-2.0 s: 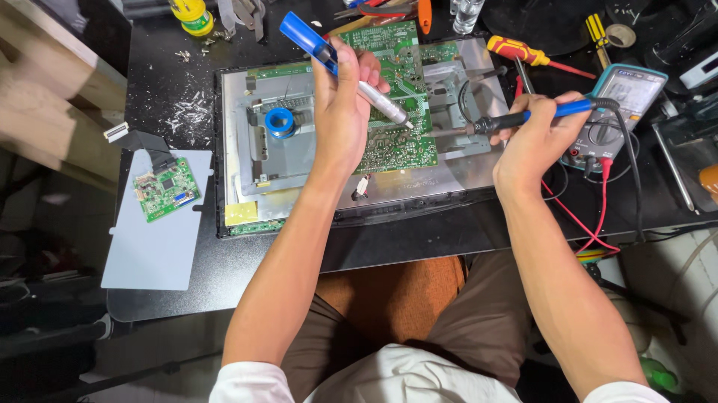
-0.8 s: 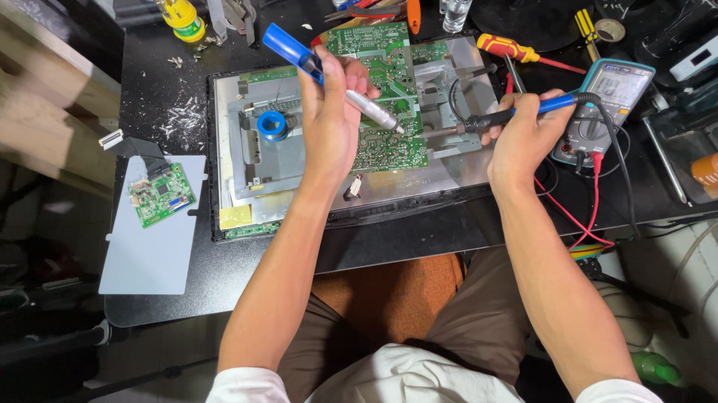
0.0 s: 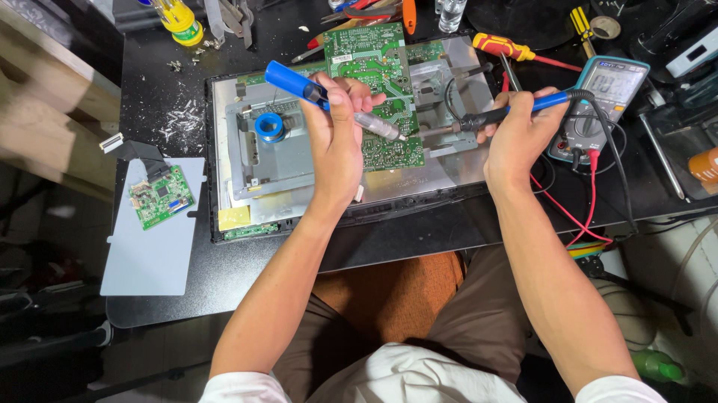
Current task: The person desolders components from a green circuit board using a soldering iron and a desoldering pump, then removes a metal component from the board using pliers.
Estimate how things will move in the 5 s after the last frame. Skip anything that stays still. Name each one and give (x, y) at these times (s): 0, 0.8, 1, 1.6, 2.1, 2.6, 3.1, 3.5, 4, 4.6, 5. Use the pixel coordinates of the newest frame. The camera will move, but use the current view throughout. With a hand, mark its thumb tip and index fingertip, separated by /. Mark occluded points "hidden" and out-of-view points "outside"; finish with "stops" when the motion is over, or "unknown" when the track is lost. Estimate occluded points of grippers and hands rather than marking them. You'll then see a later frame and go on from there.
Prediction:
blue and silver desoldering pump: (335, 104) (342, 107) (342, 108) (362, 102) (187, 71) (86, 99) (121, 71) (290, 102) (305, 107) (303, 99) (301, 99)
blue-handled soldering iron: (503, 113) (500, 113) (499, 113) (512, 111) (522, 105) (525, 58) (460, 25) (436, 40) (448, 27) (469, 23) (470, 22)
large green and brown circuit board: (377, 97) (377, 97) (377, 97) (377, 97) (377, 97) (377, 97) (377, 97) (367, 97) (364, 70) stops
left hand: (337, 91)/(343, 91) (353, 99)/(352, 95) (356, 100)/(353, 92) (381, 106)/(384, 98) (85, 62)/(185, 62) (14, 99)/(87, 97) (133, 72)/(114, 50) (309, 95)/(300, 57) (326, 100)/(315, 67) (327, 91)/(314, 58) (326, 89)/(313, 53)
right hand: (519, 93)/(536, 94) (518, 93)/(535, 94) (518, 93)/(534, 94) (539, 90)/(550, 95) (551, 88)/(561, 90) (564, 42)/(548, 56) (451, 14)/(449, 7) (407, 63)/(417, 34) (404, 59)/(428, 32) (413, 60)/(455, 39) (414, 61)/(456, 39)

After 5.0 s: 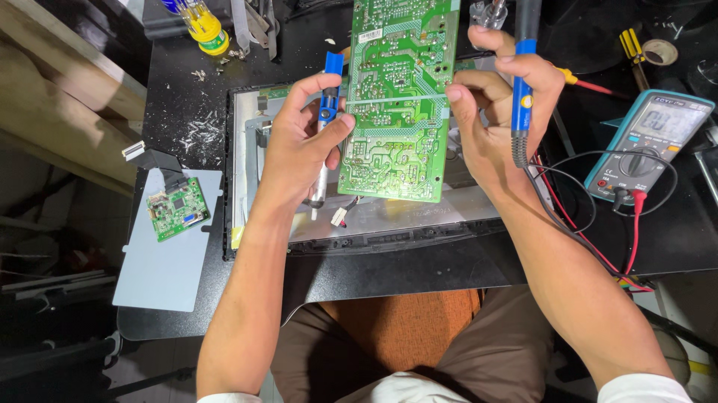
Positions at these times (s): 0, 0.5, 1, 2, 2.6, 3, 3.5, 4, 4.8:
blue and silver desoldering pump: (325, 130) (324, 126) (320, 126) (318, 124) (326, 142) (327, 150) (319, 152) (317, 161) (306, 153)
blue-handled soldering iron: (525, 54) (525, 55) (525, 54) (522, 52) (490, 57) (467, 71) (547, 100) (530, 131) (525, 133)
large green and brown circuit board: (398, 95) (398, 96) (396, 95) (393, 93) (393, 106) (391, 128) (391, 130) (381, 127) (383, 119)
left hand: (352, 121)/(339, 80) (352, 119)/(337, 80) (349, 118)/(330, 78) (349, 117)/(326, 76) (363, 136)/(344, 96) (364, 150)/(346, 115) (357, 156)/(337, 120) (350, 151)/(337, 127) (336, 129)/(316, 113)
right hand: (453, 94)/(506, 73) (454, 92)/(505, 72) (452, 90)/(505, 73) (451, 85)/(501, 67) (446, 91)/(478, 59) (446, 103)/(448, 86) (622, 85)/(549, 86) (524, 136)/(532, 119) (525, 129)/(529, 126)

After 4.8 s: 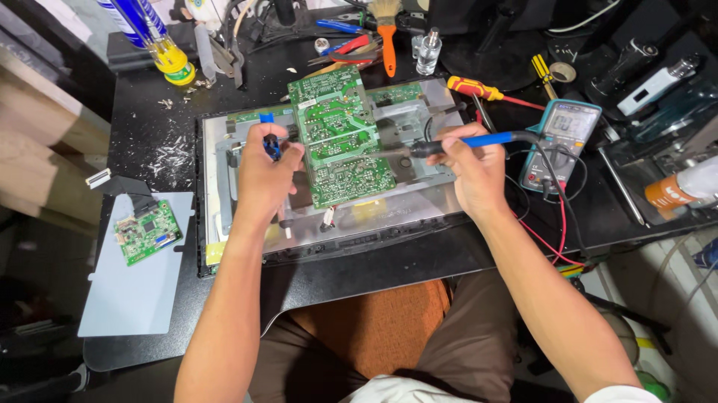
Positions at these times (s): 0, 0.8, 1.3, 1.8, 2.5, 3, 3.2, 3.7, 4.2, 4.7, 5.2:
blue and silver desoldering pump: (276, 168) (270, 167) (266, 161) (278, 168) (245, 130) (292, 133) (293, 130) (291, 131) (291, 136) (298, 139) (326, 151)
blue-handled soldering iron: (451, 146) (458, 155) (458, 157) (456, 164) (457, 164) (456, 164) (455, 165) (455, 176) stops
left hand: (301, 147)/(284, 134) (291, 140)/(277, 134) (265, 120)/(269, 117) (279, 127)/(285, 123) (216, 117)/(213, 96) (272, 116)/(271, 100) (277, 117)/(276, 98) (275, 117)/(274, 101) (276, 124)/(274, 105) (290, 126)/(285, 111) (344, 144)/(334, 141)
right hand: (451, 142)/(453, 140) (454, 148)/(459, 148) (454, 150)/(462, 152) (453, 162)/(457, 156) (453, 157)/(460, 159) (455, 158)/(463, 159) (456, 158)/(463, 159) (460, 168)/(462, 171) (459, 168)/(462, 172) (459, 169)/(461, 174) (458, 174)/(460, 175)

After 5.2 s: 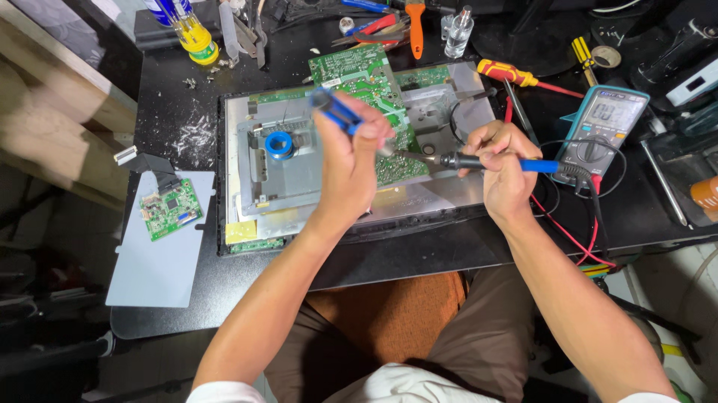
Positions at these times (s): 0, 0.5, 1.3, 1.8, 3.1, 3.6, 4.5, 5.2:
blue and silver desoldering pump: (355, 124) (274, 99) (125, 105) (263, 121) (290, 138) stops
blue-handled soldering iron: (488, 162) (515, 133) (502, 127) (486, 129) (672, 111) outside outside hidden
left hand: (373, 117)/(363, 115) (202, 98)/(273, 86) (98, 95)/(123, 91) (275, 104)/(242, 69) (422, 102)/(344, 62) outside outside outside
right hand: (492, 156)/(494, 157) (522, 123)/(511, 112) (483, 126)/(498, 100) (464, 130)/(475, 115) (651, 112)/(679, 105) outside outside outside

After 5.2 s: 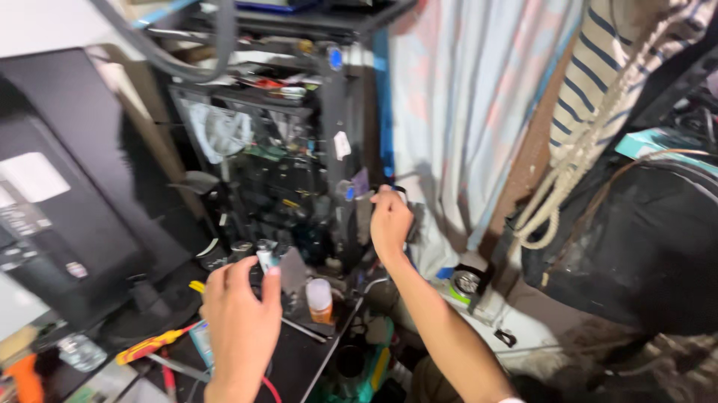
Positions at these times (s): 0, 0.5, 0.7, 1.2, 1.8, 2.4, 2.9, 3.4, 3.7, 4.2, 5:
metal tweezers: hidden hidden hidden (112, 371) outside outside outside outside outside outside outside
left hand: (274, 273)/(254, 261) outside outside outside outside outside outside outside unknown
right hand: (383, 192)/(375, 203) (121, 359)/(124, 361) (113, 402)/(105, 400) (140, 380)/(134, 365) outside outside outside outside outside outside outside

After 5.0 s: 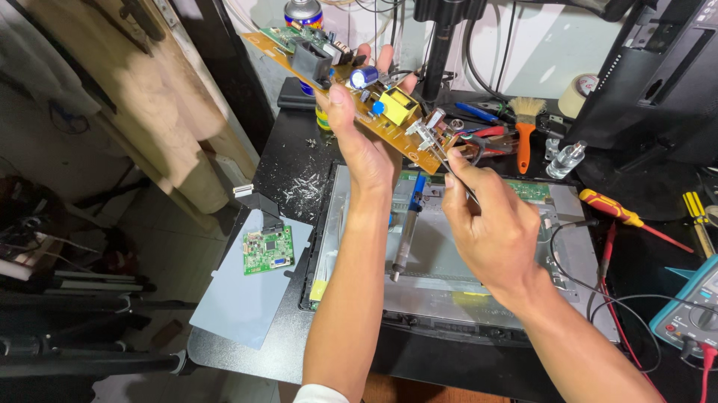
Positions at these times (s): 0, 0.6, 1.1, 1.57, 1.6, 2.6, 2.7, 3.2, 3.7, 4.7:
large green and brown circuit board: (350, 96) (343, 92) (339, 90) (323, 92) (324, 92) (377, 95) (378, 96) (381, 95) (341, 89) (349, 87)
left hand: (336, 93)/(330, 55) (341, 92)/(322, 47) (346, 95)/(303, 52) (305, 88)/(305, 57) (301, 88)/(309, 57) (359, 71)/(335, 41) (360, 71)/(338, 41) (363, 78)/(347, 41) (324, 78)/(313, 57) (334, 67)/(299, 57)
right hand: (451, 175)/(459, 155) (454, 171)/(461, 151) (461, 170)/(470, 152) (453, 177)/(458, 152) (453, 177)/(459, 151) (453, 184)/(440, 139) (453, 184)/(440, 140) (454, 186)/(440, 146) (458, 185)/(465, 151) (447, 189)/(447, 161)

